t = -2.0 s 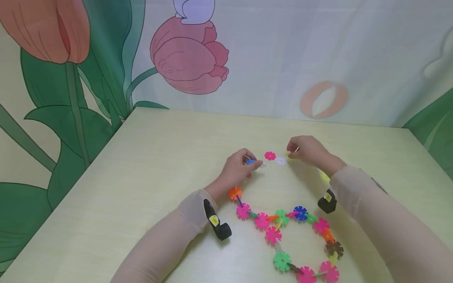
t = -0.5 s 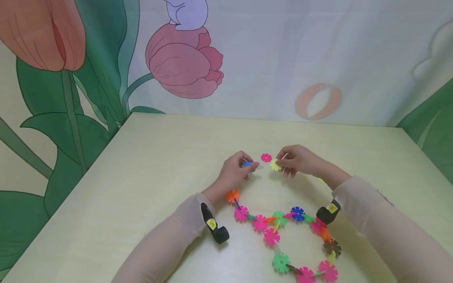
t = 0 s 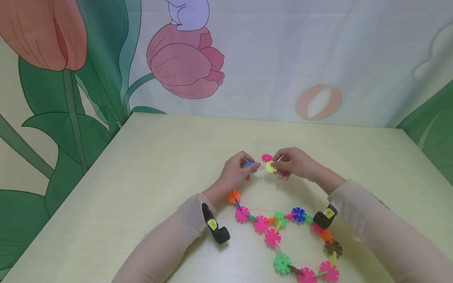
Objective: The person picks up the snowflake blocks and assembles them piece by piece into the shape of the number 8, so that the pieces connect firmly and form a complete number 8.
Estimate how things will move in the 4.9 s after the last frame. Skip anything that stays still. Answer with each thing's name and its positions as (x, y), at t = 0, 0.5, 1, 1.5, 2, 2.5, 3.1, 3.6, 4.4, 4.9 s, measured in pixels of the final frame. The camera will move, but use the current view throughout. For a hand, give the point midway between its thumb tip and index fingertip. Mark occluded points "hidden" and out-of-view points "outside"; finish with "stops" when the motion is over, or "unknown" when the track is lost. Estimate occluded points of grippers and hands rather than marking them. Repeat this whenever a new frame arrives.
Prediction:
yellow snowflake block: (271, 167) (269, 167) (268, 167) (266, 165) (262, 166) stops
pink snowflake block: (267, 158) (267, 158) (267, 158) (267, 158) (267, 158) (267, 158) (266, 158) (271, 157) (272, 167) (268, 168)

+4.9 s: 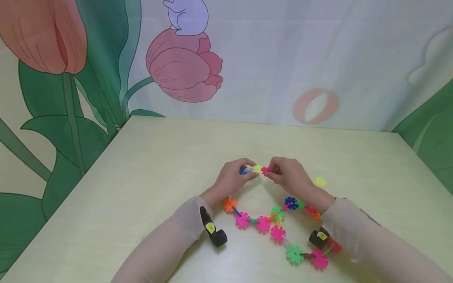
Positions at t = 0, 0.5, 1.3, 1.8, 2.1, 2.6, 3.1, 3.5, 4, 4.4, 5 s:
multicolored snowflake block chain: (277, 216) (283, 216) (287, 218) stops
yellow snowflake block: (258, 168) (256, 167) (253, 178) (251, 175) (251, 176) (250, 175) (249, 175) (249, 173) stops
pink snowflake block: (266, 171) (264, 168) (260, 176) (260, 176) (260, 177) (260, 177) (260, 176) stops
white snowflake block: (276, 166) (276, 166) (276, 166) (276, 166) (276, 166) (276, 167) (276, 170) (275, 171) (270, 175) stops
right hand: (264, 172) (262, 171) (260, 176) (275, 165) (275, 164) (274, 165) (274, 168) (273, 169) (269, 172) stops

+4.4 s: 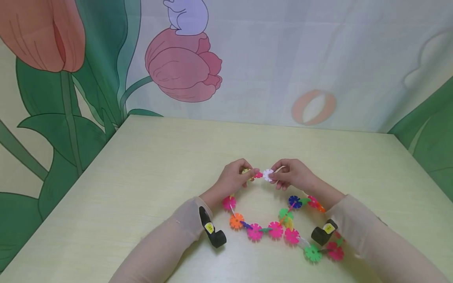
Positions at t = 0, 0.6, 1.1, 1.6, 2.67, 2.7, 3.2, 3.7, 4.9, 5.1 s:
multicolored snowflake block chain: (285, 217) (287, 217) (289, 215) (291, 209) stops
yellow snowflake block: (319, 181) (319, 181) (319, 181) (319, 181) (319, 181) (319, 181) (321, 180) (322, 179) (277, 177) (273, 180)
left hand: (254, 170) (255, 169) (255, 168) (255, 171) (261, 176) stops
right hand: (267, 172) (264, 171) (262, 169) (260, 169) (303, 170) (304, 171) (311, 178) (314, 174) (276, 177) (273, 180)

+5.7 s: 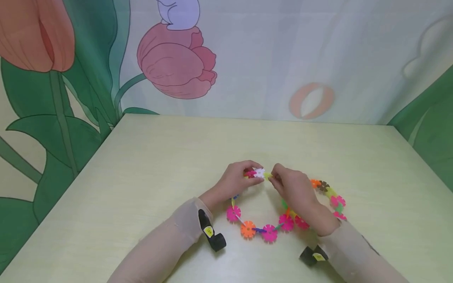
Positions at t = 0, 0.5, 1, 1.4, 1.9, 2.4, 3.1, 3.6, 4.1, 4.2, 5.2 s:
multicolored snowflake block chain: (290, 208) (292, 208) (292, 207) (290, 203) (290, 201) (290, 189) (285, 185) (284, 190) (284, 190) (284, 190) (286, 194)
yellow snowflake block: hidden hidden hidden hidden hidden (245, 193) (247, 201) (248, 203) stops
left hand: (260, 172) (261, 172) (261, 170) (258, 171) (258, 171) (259, 174) (257, 177) (256, 179) stops
right hand: (268, 177) (267, 177) (266, 176) (282, 174) (280, 182) (277, 169) (272, 171) (270, 177) (267, 175) (268, 175) (266, 180)

